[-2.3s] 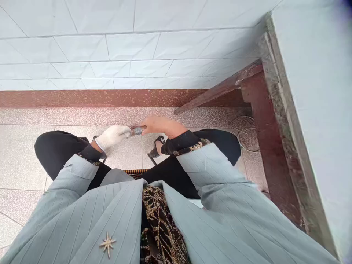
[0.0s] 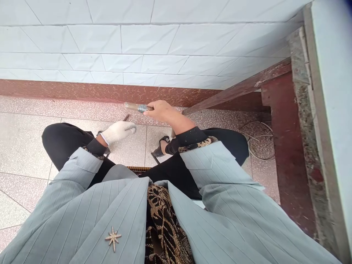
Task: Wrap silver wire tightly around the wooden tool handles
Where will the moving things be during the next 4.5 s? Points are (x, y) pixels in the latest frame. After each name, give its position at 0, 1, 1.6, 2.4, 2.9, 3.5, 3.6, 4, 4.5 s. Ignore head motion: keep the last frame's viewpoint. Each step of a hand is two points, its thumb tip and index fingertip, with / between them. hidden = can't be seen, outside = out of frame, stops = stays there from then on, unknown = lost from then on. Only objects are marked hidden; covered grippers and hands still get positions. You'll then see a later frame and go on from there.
bent wooden handle with silver wire wrap: (146, 109) (142, 128) (147, 106) (155, 101) (145, 132) (149, 110) (148, 113) (146, 133) (152, 105)
thin reddish wire spool stick: (124, 121) (118, 119) (115, 124) (113, 132) (113, 134) (116, 133) (117, 133) (122, 139) hidden
right hand: (144, 114)/(147, 115) (144, 132)/(146, 133) (141, 110)/(145, 113) (146, 104)/(150, 109) (147, 135)/(147, 136) (145, 114)/(148, 114) (146, 118)/(148, 118) (148, 137)/(150, 137) (140, 103)/(145, 110)

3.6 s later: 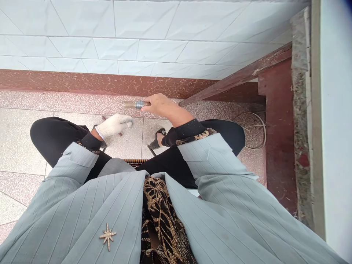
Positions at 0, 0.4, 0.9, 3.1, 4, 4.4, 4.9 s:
bent wooden handle with silver wire wrap: (144, 105) (142, 125) (148, 96) (141, 122) (142, 115) (151, 99) (145, 106)
thin reddish wire spool stick: (112, 126) (118, 132) hidden hidden (132, 131) (120, 139) (117, 142)
left hand: (130, 125)/(130, 128) (127, 122)/(127, 126) (129, 122)/(131, 124) (129, 125)/(129, 128) (129, 121)/(129, 125) (129, 117)/(129, 121) (131, 123)/(129, 127)
right hand: (142, 110)/(144, 110) (144, 129)/(147, 130) (136, 93)/(141, 102) (144, 124)/(145, 126) (144, 120)/(145, 120) (145, 106)/(146, 106) (142, 111)/(142, 111)

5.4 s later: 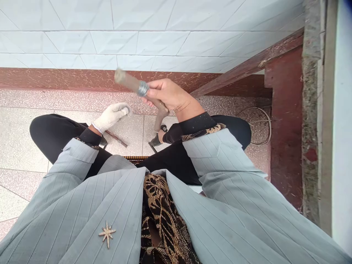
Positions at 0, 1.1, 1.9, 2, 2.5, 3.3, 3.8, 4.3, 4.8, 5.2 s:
bent wooden handle with silver wire wrap: (149, 94) (152, 85) (153, 83) (155, 83) (141, 122) (141, 113) (155, 82) (141, 125) (154, 80) (140, 124)
left hand: (130, 113)/(129, 117) (132, 120)/(131, 124) (128, 113)/(128, 118) (130, 117)/(129, 122) (126, 113)/(126, 117) (125, 111)/(127, 115) (130, 113)/(131, 117) (130, 118)/(129, 122) (131, 113)/(131, 118) (127, 112)/(126, 117)
right hand: (139, 95)/(143, 99) (145, 86)/(150, 90) (145, 83)/(148, 90) (147, 82)/(151, 88) (144, 124)/(145, 126) (143, 117)/(145, 118) (145, 82)/(149, 90) (144, 127)/(147, 128) (146, 78)/(148, 87) (143, 126)/(144, 127)

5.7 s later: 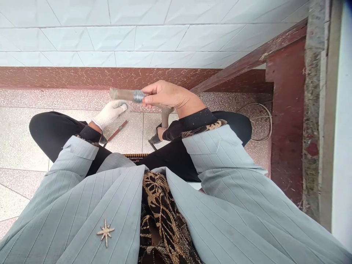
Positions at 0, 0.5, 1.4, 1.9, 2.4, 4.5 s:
bent wooden handle with silver wire wrap: (145, 98) (141, 122) (142, 110) (144, 102) hidden (149, 101)
thin reddish wire spool stick: (117, 131) (121, 137) (122, 133) (122, 132) (128, 134) (133, 130)
left hand: (127, 108)/(126, 112) (126, 112)/(125, 116) (125, 113)/(126, 117) (125, 109)/(126, 114) (128, 118)/(128, 122) (132, 112)/(128, 119)
right hand: (137, 101)/(141, 104) (145, 124)/(146, 125) (144, 114)/(144, 114) (137, 110)/(137, 109) unknown

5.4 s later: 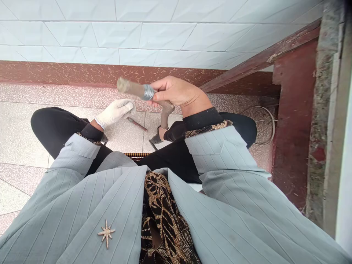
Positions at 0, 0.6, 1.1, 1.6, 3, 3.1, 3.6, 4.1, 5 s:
bent wooden handle with silver wire wrap: (153, 95) (144, 111) (155, 79) (143, 117) (147, 110) (151, 91) (143, 117) (151, 91) (147, 110)
thin reddish wire spool stick: (136, 123) (135, 123) (135, 121) (130, 120) (129, 117) (129, 117) (129, 111) (123, 117) (118, 123)
left hand: (135, 105)/(131, 113) (133, 110)/(129, 117) (137, 108)/(132, 116) (135, 113)/(130, 120) (132, 103)/(128, 111) (134, 103)/(131, 111) (133, 111)/(127, 116) (135, 100)/(131, 110) (135, 107)/(130, 114)
right hand: (145, 101)/(146, 102) (147, 115)/(147, 115) (146, 83)/(151, 86) (146, 120)/(146, 120) (144, 115)/(144, 115) (145, 95)/(146, 97) (147, 120)/(145, 121) (145, 95)/(147, 97) (144, 115)/(143, 115)

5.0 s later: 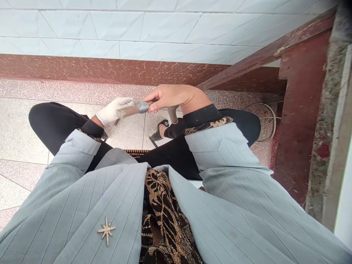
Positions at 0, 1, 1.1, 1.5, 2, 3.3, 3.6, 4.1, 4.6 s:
bent wooden handle with silver wire wrap: (148, 106) (147, 99) (149, 87) (147, 118) (150, 99) (152, 80) (145, 110) (157, 74) (145, 112)
thin reddish wire spool stick: (118, 120) (120, 121) (120, 121) (119, 123) (119, 123) (123, 126) (120, 127) (122, 126) (123, 125)
left hand: (135, 103)/(130, 110) (130, 99)/(127, 106) (132, 101)/(129, 108) (134, 108)/(129, 113) (139, 99)/(131, 106) (141, 109)/(134, 115) (133, 108)/(130, 113) (139, 106)/(135, 113) (133, 107)/(128, 112)
right hand: (145, 111)/(143, 111) (144, 105)/(142, 104) (143, 94)/(144, 94) (151, 118)/(151, 119) (144, 105)/(146, 104) (146, 85)/(150, 87) (148, 114)/(148, 114) (149, 76)/(155, 79) (147, 116)/(146, 115)

